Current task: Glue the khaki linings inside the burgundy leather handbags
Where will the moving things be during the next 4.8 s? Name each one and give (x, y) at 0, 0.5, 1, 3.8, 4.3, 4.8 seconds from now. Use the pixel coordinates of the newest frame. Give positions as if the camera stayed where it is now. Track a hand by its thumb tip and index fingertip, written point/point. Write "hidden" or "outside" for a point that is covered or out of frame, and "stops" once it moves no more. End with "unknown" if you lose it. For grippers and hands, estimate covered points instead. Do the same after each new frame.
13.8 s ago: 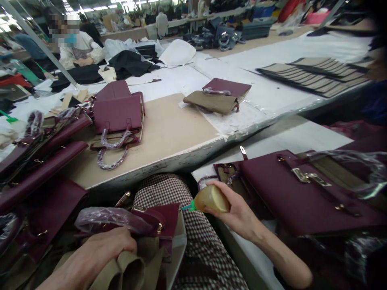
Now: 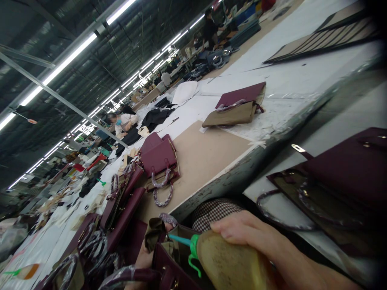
yellow glue bottle with green nozzle: (231, 263) (242, 257) (251, 252) (285, 259) (290, 264) (289, 242)

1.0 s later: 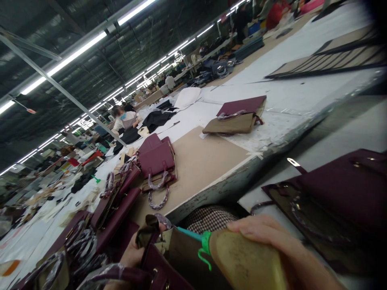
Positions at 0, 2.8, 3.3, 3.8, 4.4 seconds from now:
yellow glue bottle with green nozzle: (245, 261) (276, 271) (280, 276) (281, 254) (254, 238)
burgundy leather handbag with khaki lining: (166, 266) hidden hidden hidden outside
right hand: outside/(248, 233) (292, 285)/(252, 247) outside/(255, 254) (276, 264)/(262, 231) (253, 252)/(242, 220)

